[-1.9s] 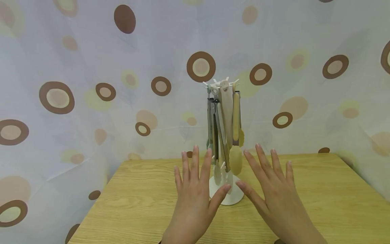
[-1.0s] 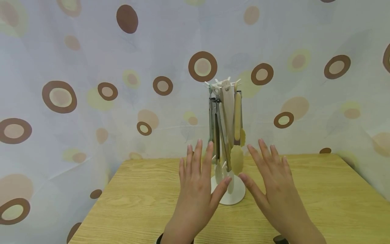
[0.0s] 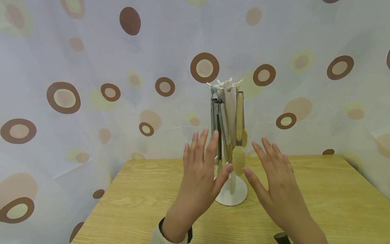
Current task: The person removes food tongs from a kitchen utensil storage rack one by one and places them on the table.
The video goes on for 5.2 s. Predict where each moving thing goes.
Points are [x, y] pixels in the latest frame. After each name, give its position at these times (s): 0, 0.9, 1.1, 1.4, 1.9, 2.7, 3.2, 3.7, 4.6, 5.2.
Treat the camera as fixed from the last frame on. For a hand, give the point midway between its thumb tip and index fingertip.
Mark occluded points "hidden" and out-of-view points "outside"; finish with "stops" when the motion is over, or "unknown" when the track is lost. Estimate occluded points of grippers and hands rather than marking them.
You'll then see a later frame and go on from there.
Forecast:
left hand: [228, 149] [226, 128] [226, 123] [226, 115] [221, 97] [226, 89] stops

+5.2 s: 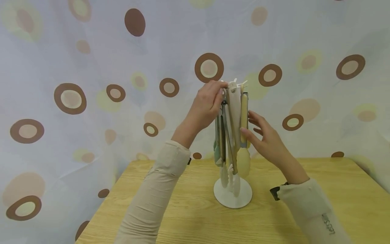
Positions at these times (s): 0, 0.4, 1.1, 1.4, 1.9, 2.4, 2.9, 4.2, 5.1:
yellow silicone and steel tongs: [244, 134] [245, 134] [246, 135] [247, 133] [249, 132] [254, 131] [262, 131] [278, 132] [289, 142]
right hand: [246, 121] [246, 121] [248, 121] [248, 119] [251, 118] [257, 117] [265, 118] [282, 122] [293, 133]

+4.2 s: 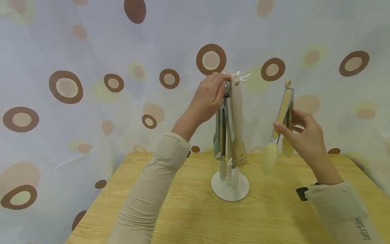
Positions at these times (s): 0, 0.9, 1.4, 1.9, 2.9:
yellow silicone and steel tongs: [281, 127] [290, 138] [293, 145] [295, 153] [298, 174]
right hand: [283, 118] [294, 129] [297, 136] [297, 144] [299, 167]

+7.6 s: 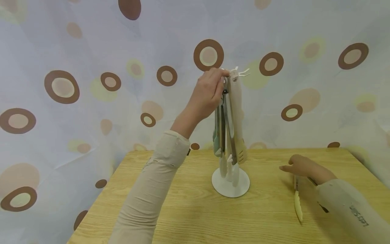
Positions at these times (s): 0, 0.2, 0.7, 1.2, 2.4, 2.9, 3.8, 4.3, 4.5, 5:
beige slotted plastic tongs: [238, 117] [238, 117] [238, 117] [238, 117] [237, 117] [239, 119] [241, 120] [242, 120] [243, 120] [246, 117]
right hand: [287, 166] [275, 158] [260, 140] [252, 127] [240, 122] [242, 125] [245, 125] [245, 126] stops

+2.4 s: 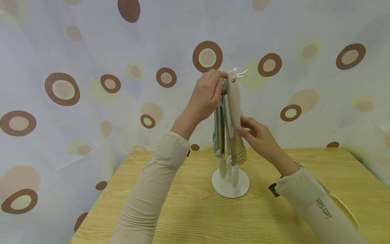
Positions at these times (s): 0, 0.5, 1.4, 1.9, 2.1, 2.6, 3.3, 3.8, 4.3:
beige slotted plastic tongs: [236, 118] [237, 120] [240, 121] [241, 120] [242, 121] [244, 118] [255, 118] [263, 121] [265, 128]
right hand: [239, 123] [241, 125] [244, 125] [244, 126] [244, 126] [247, 125] [256, 124] [263, 123] [266, 128]

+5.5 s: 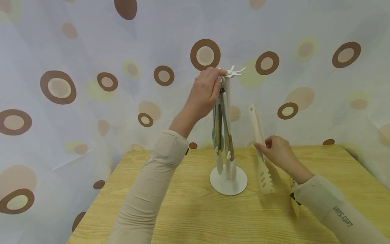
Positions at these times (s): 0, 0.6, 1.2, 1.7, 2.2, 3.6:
beige slotted plastic tongs: [261, 148] [261, 159] [262, 168] [262, 174] [263, 178] [263, 184]
right hand: [261, 144] [261, 151] [261, 157] [261, 163] [261, 168] [260, 175]

